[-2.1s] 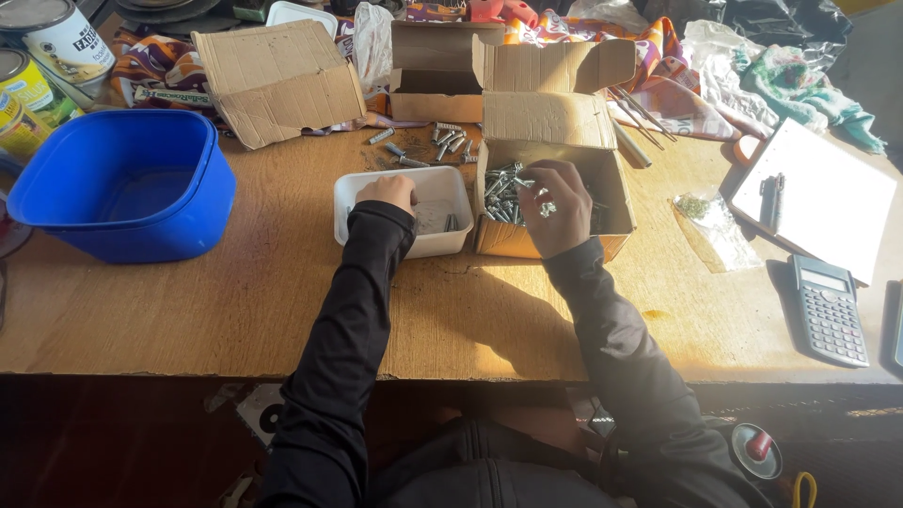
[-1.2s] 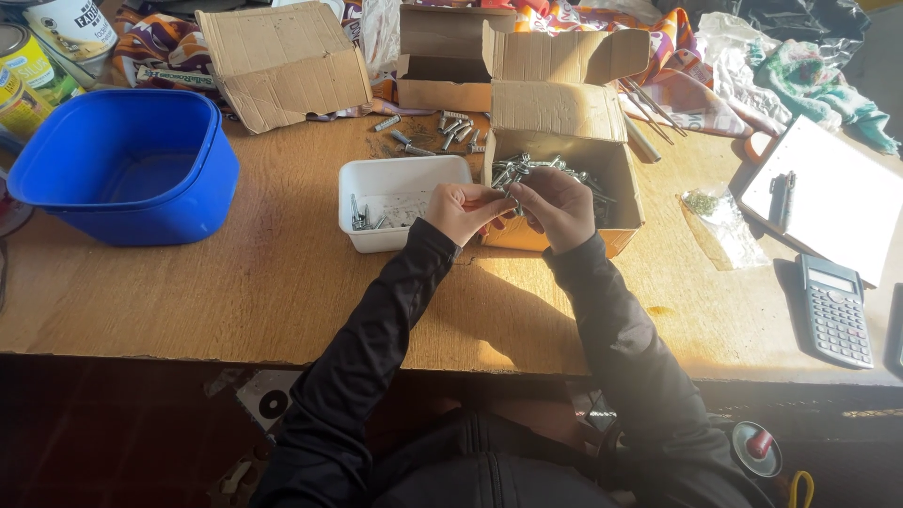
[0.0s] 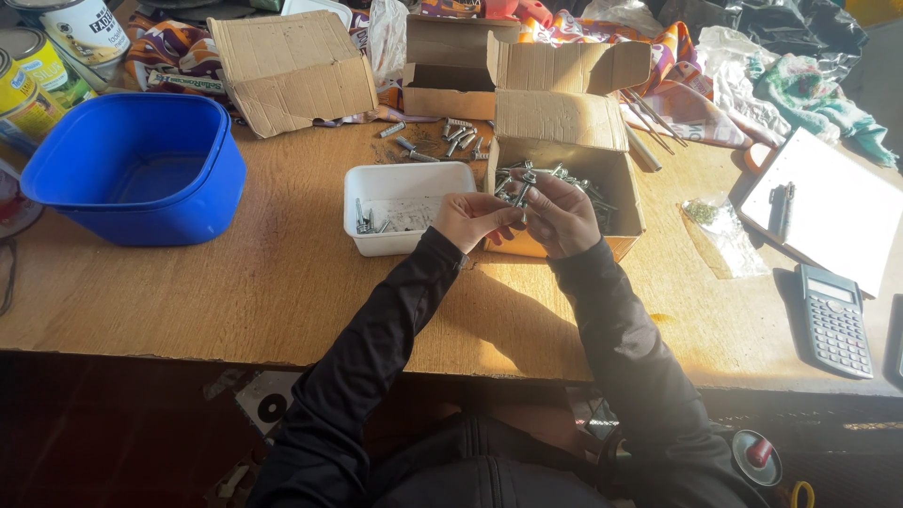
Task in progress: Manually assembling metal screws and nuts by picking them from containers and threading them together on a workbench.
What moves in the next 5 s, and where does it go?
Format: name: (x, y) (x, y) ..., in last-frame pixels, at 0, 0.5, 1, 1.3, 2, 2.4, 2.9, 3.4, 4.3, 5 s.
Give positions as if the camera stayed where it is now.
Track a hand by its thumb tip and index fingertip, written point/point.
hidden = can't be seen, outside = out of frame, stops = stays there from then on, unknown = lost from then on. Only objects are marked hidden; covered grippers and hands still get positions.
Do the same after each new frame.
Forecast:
silver screw: hidden hidden hidden hidden hidden (420, 201) (489, 196) (492, 186) (508, 194) (510, 195)
left hand: (523, 214)/(518, 208) (523, 217)/(512, 209) (521, 211)/(512, 204) (517, 213)/(512, 202) (415, 224)/(426, 220) (428, 195)/(425, 170) (487, 180)/(486, 171) (499, 191)/(491, 179) (511, 205)/(506, 180) (508, 205)/(506, 178)
right hand: (527, 189)/(517, 171) (523, 191)/(522, 176) (527, 186)/(521, 173) (519, 191)/(516, 181) (607, 167)/(615, 152) (571, 170)/(570, 162) (482, 216)/(483, 208) (493, 201)/(502, 188) (515, 193)/(516, 188) (521, 194)/(516, 184)

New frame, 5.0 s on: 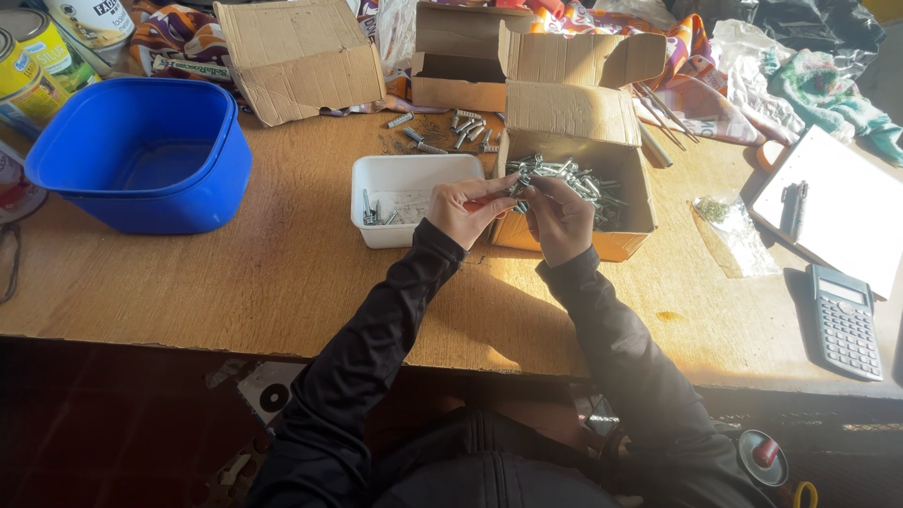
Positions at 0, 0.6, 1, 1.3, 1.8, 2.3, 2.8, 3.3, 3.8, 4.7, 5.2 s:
silver screw: (519, 190) (516, 186) (514, 190) (515, 185) (566, 163) hidden hidden hidden hidden hidden hidden
silver screw: hidden hidden hidden hidden hidden hidden (510, 181) (512, 198) (540, 170) hidden hidden
left hand: (517, 201)/(515, 173) (514, 195)/(516, 169) (511, 192)/(503, 154) (519, 204)/(495, 146) (441, 218)/(450, 209) (438, 225)/(446, 221) (507, 194)/(502, 179) (515, 201)/(508, 185) (499, 194)/(495, 171) (461, 228)/(462, 219) (470, 187)/(468, 176)
right hand: (530, 190)/(525, 180) (533, 184)/(527, 174) (522, 188)/(522, 180) (514, 192)/(516, 187) (557, 169)/(568, 163) (594, 154)/(593, 147) (531, 180)/(529, 176) (515, 196)/(521, 180) (539, 175)/(539, 172) (607, 162)/(611, 149) (545, 182)/(544, 170)

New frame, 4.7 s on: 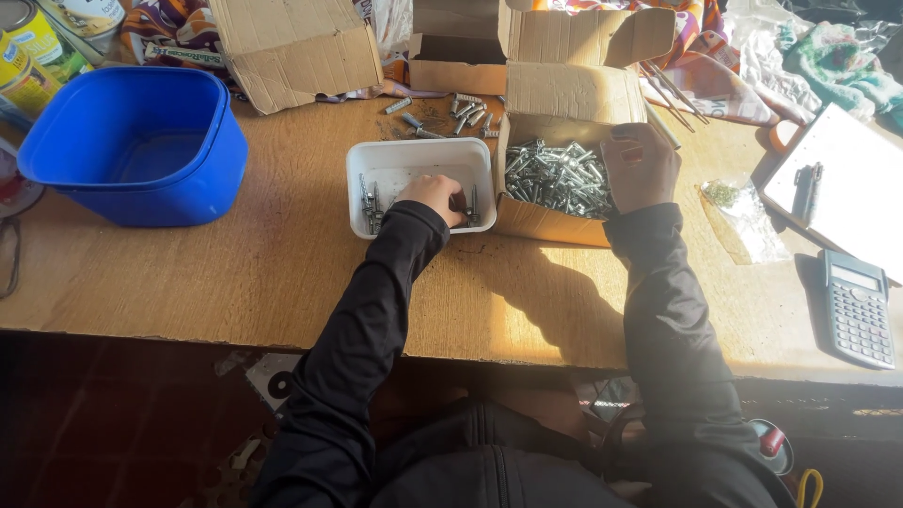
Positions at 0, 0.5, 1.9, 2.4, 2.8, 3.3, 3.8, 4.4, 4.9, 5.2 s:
silver screw: hidden (465, 163) (522, 188) (516, 185) (555, 157) (602, 134) (601, 150) hidden hidden hidden
silver screw: hidden hidden hidden hidden hidden hidden hidden (448, 152) (508, 178) (515, 178)
left hand: (462, 215)/(462, 206) (470, 174)/(467, 162) (521, 199)/(521, 188) (513, 192)/(514, 179) (459, 220)/(460, 189) (457, 226)/(467, 196) (448, 224)/(455, 202) (447, 164)/(441, 155) (501, 183)/(503, 165) (508, 183)/(509, 173)
right hand: (612, 145)/(615, 132) (546, 167)/(545, 154) (532, 171)/(527, 170) (517, 178)/(516, 171) (543, 167)/(553, 160) (603, 150)/(608, 142) (609, 165)/(613, 157) (617, 150)/(621, 135) (512, 190)/(525, 166) (521, 184)/(526, 167)

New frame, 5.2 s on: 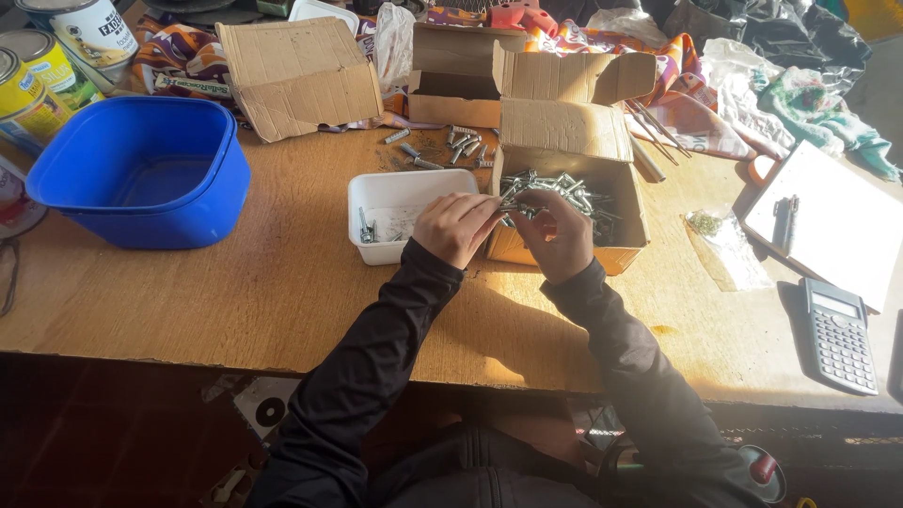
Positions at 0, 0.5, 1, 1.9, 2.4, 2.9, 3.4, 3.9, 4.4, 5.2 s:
silver screw: hidden hidden hidden hidden hidden hidden hidden hidden (420, 184) (523, 202)
left hand: (501, 210)/(502, 201) (506, 220)/(507, 214) (498, 212)/(499, 207) (491, 211)/(484, 216) (489, 213)/(484, 214) (374, 204)/(384, 204) (372, 224)/(376, 223) (393, 247)/(382, 243) (427, 199)/(424, 181) (514, 216)/(518, 205)
right hand: (513, 212)/(518, 196) (501, 219)/(517, 200) (505, 217)/(516, 209) (501, 222)/(510, 209) (523, 212)/(528, 199) (559, 205)/(566, 192) (474, 240)/(473, 234) (473, 249)/(477, 245) (477, 245)/(478, 235) (521, 202)/(534, 189)

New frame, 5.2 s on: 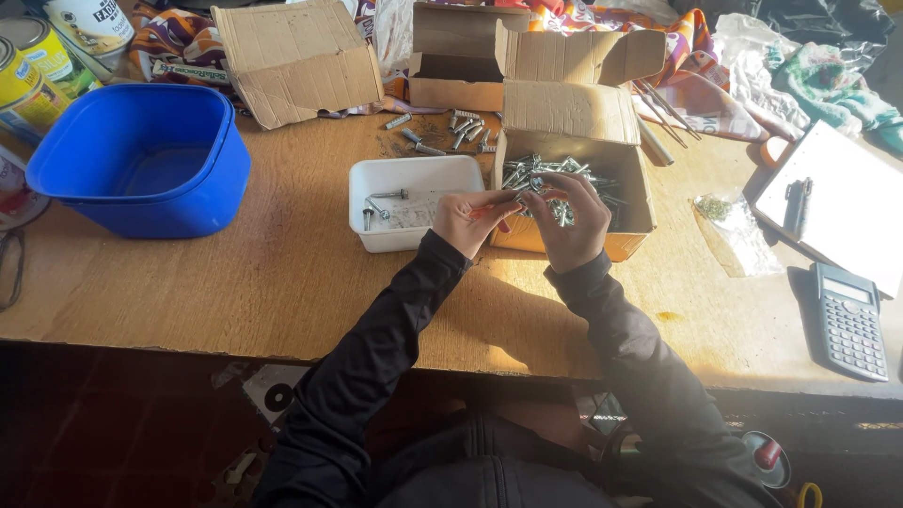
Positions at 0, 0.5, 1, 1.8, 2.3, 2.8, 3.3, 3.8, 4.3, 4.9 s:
silver screw: hidden hidden hidden hidden hidden hidden hidden hidden (460, 189) (495, 208)
left hand: (519, 207)/(523, 195) (524, 215)/(530, 203) (523, 218)/(520, 197) (462, 181)/(455, 172) (427, 190)/(423, 177) (432, 224)/(437, 212) (419, 207)/(423, 195) (425, 241)/(423, 235) (468, 198)/(462, 174) (500, 211)/(492, 189)
right hand: (526, 191)/(539, 179) (543, 187)/(542, 182) (523, 200)/(526, 188) (554, 205)/(561, 201) (473, 232)/(475, 216) (486, 252)/(482, 253) (479, 257)/(478, 261) (477, 254)/(476, 258) (474, 245)/(474, 236) (495, 219)/(507, 198)

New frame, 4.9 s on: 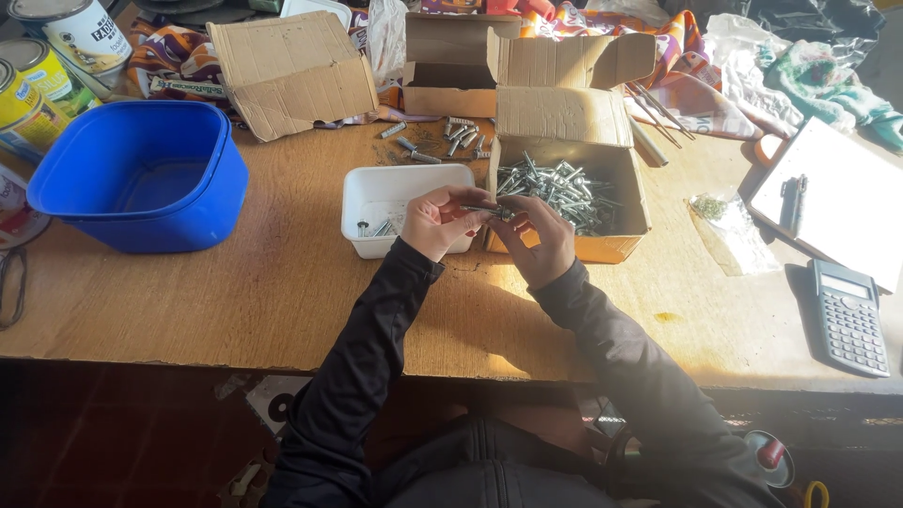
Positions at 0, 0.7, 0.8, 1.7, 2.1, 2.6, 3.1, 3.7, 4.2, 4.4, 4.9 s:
silver screw: (488, 210) (501, 212) (498, 211) (511, 202) (508, 207) (523, 198) hidden hidden hidden hidden hidden
silver screw: (461, 224) (461, 224) (461, 224) (461, 224) (461, 224) (461, 224) (461, 224) (443, 227) (430, 230) (425, 231) (527, 175)
left hand: (493, 213)/(485, 192) (499, 224)/(498, 213) (496, 220)/(498, 212) (504, 218)/(514, 213) (513, 225)/(513, 225) (448, 213)/(448, 202) (404, 267)/(417, 261) (402, 273)/(414, 269) (405, 271)/(421, 267) (407, 270)/(421, 268) (399, 242)/(415, 217)
right hand: (488, 221)/(500, 200) (505, 209)/(514, 204) (510, 205)/(514, 206) (510, 207)/(510, 196) (502, 217)/(514, 208) (518, 209)/(528, 200) (498, 218)/(493, 207) (459, 240)/(448, 244) (462, 261)/(458, 253) (432, 238)/(432, 230) (517, 186)/(530, 167)

